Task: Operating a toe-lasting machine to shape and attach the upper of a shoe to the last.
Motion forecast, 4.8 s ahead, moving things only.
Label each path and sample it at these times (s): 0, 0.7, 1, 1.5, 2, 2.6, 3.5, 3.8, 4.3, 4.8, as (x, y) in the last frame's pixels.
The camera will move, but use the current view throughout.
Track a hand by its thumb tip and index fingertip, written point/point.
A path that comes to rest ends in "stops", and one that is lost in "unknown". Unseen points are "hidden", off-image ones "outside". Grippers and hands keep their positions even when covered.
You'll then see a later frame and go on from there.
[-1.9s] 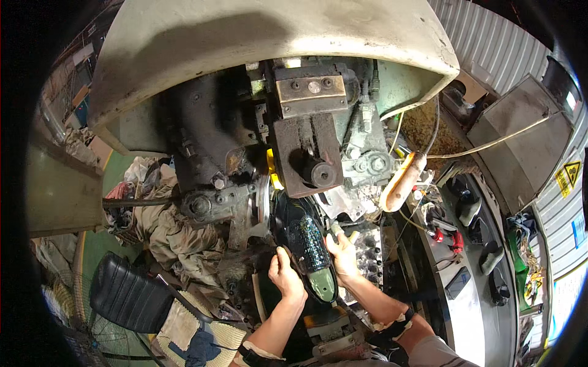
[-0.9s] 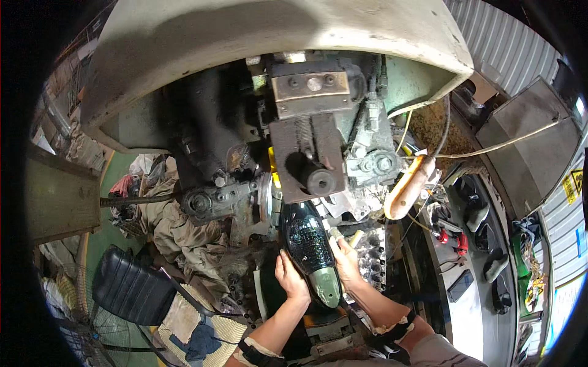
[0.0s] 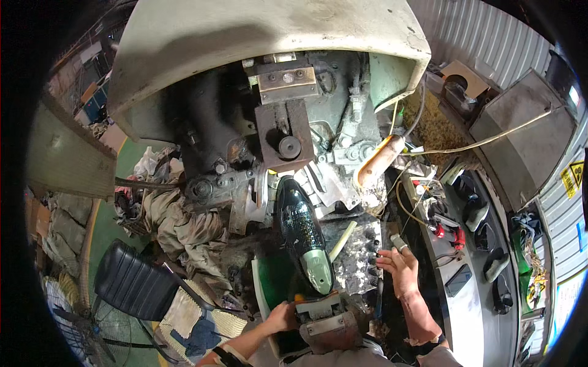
black patent shoe on green last: hidden (226, 351) (307, 366) (456, 344) (495, 363) outside stops
black patent shoe upper: (502, 295) (502, 295) (502, 295) (502, 295) (502, 295) (499, 302) (466, 356) (474, 353) (490, 350) (463, 333)
pale green shoe last: (496, 266) (496, 266) (496, 266) (496, 266) (496, 266) (496, 266) (494, 282) (491, 311) (484, 328) (466, 342)
left hand: (294, 326)/(295, 313) (195, 316)/(187, 298) (278, 332)/(270, 293) (421, 284)/(420, 283) (415, 324)/(412, 323) (409, 313)/(408, 308) (478, 291)/(491, 277) (473, 315)/(480, 317) (473, 347)/(465, 347) (476, 313)/(471, 312)
right hand: (395, 249)/(389, 248) outside/(289, 349) outside/(357, 339) (431, 363)/(465, 331) outside (504, 322)/(496, 324) outside outside outside (440, 357)/(453, 354)

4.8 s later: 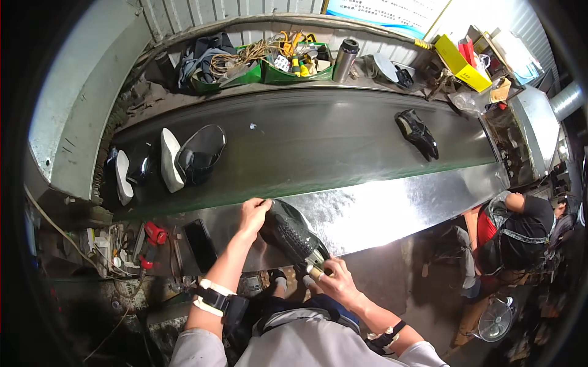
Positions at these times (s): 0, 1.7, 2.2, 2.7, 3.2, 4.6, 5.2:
black patent shoe upper: (292, 234) outside outside outside outside outside outside
pale green shoe last: (303, 246) outside outside outside outside outside outside
left hand: (271, 201)/(270, 204) outside outside outside outside outside outside
right hand: (316, 279)/(317, 267) (204, 366)/(202, 361) outside outside outside outside outside

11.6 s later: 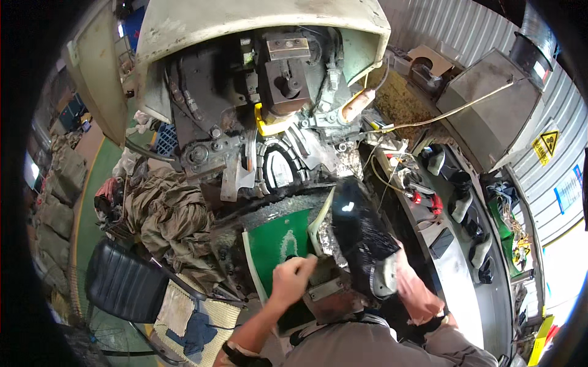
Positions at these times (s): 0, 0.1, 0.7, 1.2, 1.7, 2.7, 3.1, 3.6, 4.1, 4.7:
black patent shoe upper: hidden (343, 224) (282, 184) (285, 190) stops
pale green shoe last: hidden (358, 248) (294, 209) (295, 214) (292, 213) (291, 211) (292, 212) (292, 214) stops
left hand: (311, 257)/(309, 257) (298, 245)/(308, 247) (269, 198)/(277, 197) (268, 200)/(276, 198) (263, 201)/(274, 198) (314, 230)/(269, 199) (316, 231)/(270, 197) (318, 237)/(272, 202) (320, 239)/(276, 202) (266, 204)/(284, 199)

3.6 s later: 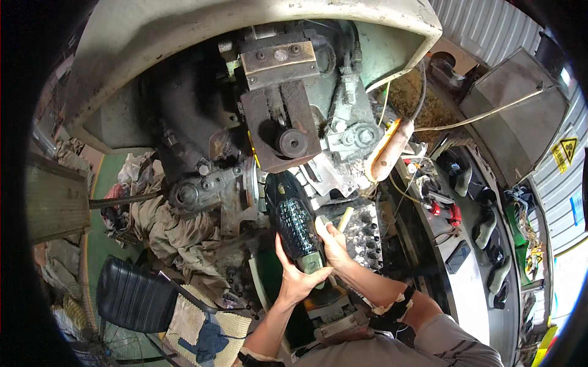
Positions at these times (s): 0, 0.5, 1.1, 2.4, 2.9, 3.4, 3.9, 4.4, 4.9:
left hand: (331, 271)/(280, 232) (333, 278)/(284, 234) (273, 235)/(292, 226) (272, 234)/(293, 226) (272, 235)/(293, 227) (275, 235)/(293, 226) (277, 238)/(290, 233) (271, 231)/(288, 223) (274, 230)/(291, 222)

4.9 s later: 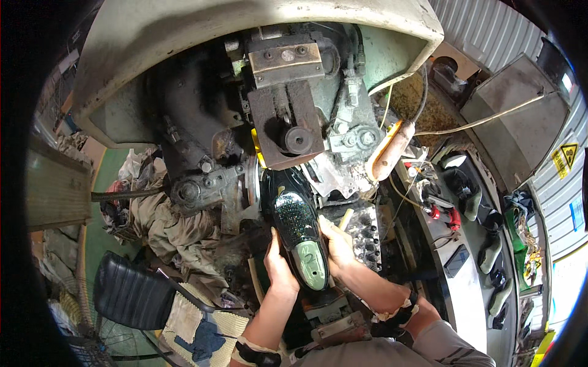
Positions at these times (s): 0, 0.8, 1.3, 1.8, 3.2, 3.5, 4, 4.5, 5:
black patent shoe upper: (293, 214) (291, 215) (293, 216) (293, 217) (292, 218) (278, 225) (262, 244) stops
pale green shoe last: (302, 240) (299, 239) (301, 240) (302, 242) (300, 248) (286, 256) (266, 263) stops
left hand: (274, 230)/(292, 223) (327, 261)/(275, 225) (327, 265)/(280, 230) (332, 273)/(281, 231) (275, 221)/(295, 216) (263, 233)/(276, 217) (248, 232)/(260, 220) stops
right hand: (322, 219)/(314, 216) (319, 219)/(314, 215) (320, 221)/(314, 217) (321, 223)/(312, 220) (368, 220)/(369, 209) (346, 178)/(348, 164) (346, 162)/(341, 152) (346, 155)/(362, 153) (348, 160)/(352, 149)

